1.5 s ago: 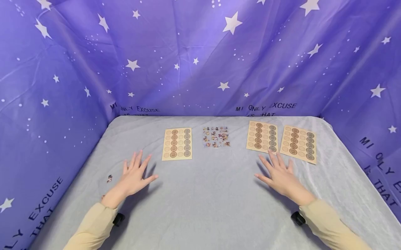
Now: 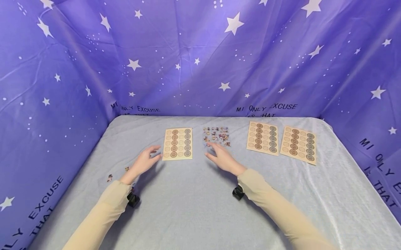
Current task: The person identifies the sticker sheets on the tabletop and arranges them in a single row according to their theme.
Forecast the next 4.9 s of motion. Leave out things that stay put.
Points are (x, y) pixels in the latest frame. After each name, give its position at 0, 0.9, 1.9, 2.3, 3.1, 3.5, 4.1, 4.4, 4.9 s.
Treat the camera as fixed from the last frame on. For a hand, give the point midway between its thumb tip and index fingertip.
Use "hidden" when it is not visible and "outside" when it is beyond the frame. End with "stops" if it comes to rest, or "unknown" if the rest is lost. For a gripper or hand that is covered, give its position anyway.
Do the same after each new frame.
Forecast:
tan sheet of round stickers: (178, 144) (178, 144) (178, 144) (178, 145) (167, 155) (162, 160) (156, 165) (155, 167) (154, 170)
left hand: (163, 151) (165, 142) (167, 144) (166, 145) (155, 154) (148, 158) (143, 164) (142, 166) (142, 168)
right hand: (208, 147) (196, 141) (193, 141) (192, 142) (184, 153) (179, 158) (174, 163) (173, 165) (172, 167)

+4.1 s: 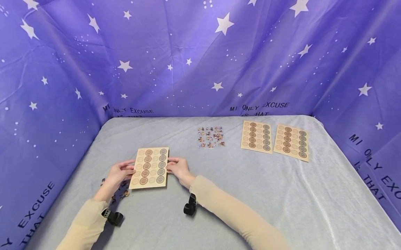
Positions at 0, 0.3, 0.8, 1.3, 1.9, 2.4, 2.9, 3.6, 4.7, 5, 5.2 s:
left hand: (137, 167) (136, 168) (135, 171) (135, 172) (135, 174) (135, 175) (135, 176) (141, 164) (188, 152) (199, 151) (207, 150)
right hand: (168, 164) (167, 166) (167, 168) (166, 169) (167, 170) (167, 170) (167, 171) (178, 169) (222, 155) (236, 151) (244, 149)

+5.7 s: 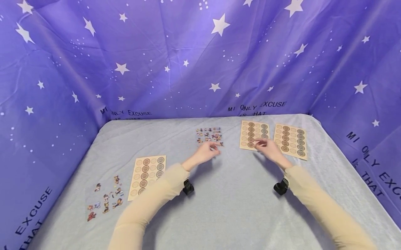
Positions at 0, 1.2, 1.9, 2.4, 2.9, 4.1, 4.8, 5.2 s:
tan sheet of round stickers: (255, 136) (255, 136) (255, 137) (256, 137) (256, 136) (250, 138) (246, 141) (242, 143)
left hand: (223, 149) (244, 141) (243, 141) (244, 140) (244, 139) (240, 141) (235, 145) (230, 148)
right hand: (259, 143) (271, 130) (271, 132) (272, 133) (272, 133) (268, 135) (264, 139) (260, 141)

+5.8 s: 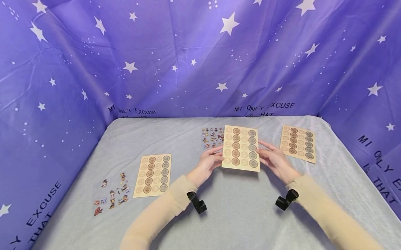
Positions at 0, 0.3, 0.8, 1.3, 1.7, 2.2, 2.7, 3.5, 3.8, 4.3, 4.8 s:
tan sheet of round stickers: (241, 148) (236, 151) (228, 156) (219, 160) (211, 162) (201, 163) (194, 165) (189, 168) (188, 169) stops
left hand: (227, 153) (222, 156) (213, 162) (204, 166) (196, 169) (186, 170) (179, 172) (174, 175) (173, 176) stops
right hand: (261, 146) (257, 150) (248, 155) (239, 159) (231, 160) (221, 161) (213, 163) (208, 166) (207, 167) stops

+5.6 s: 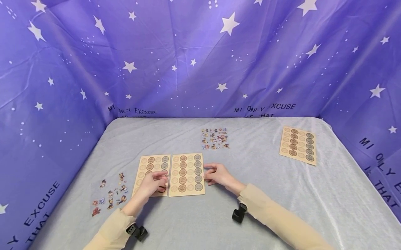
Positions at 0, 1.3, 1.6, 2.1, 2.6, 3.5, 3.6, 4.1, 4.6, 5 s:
left hand: (169, 178) (200, 170) (208, 168) (224, 165) (241, 163) (270, 164) (272, 164) (278, 158) (283, 154) (284, 152)
right hand: (206, 173) (250, 167) (262, 164) (277, 161) (292, 158) (307, 152) (309, 150) (315, 143) (318, 140) (319, 140)

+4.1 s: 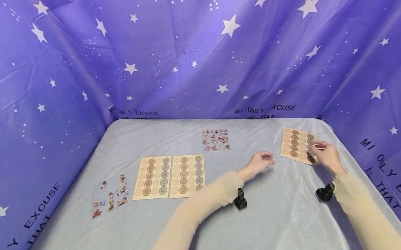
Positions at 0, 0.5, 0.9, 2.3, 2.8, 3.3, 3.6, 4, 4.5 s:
tan sheet of round stickers: (299, 146) (299, 146) (299, 146) (299, 148) (294, 148) (291, 149) (288, 149) (281, 150) (271, 151)
left hand: (279, 160) (284, 155) (285, 153) (285, 154) (284, 155) (282, 156) (278, 157) (271, 158) (261, 161)

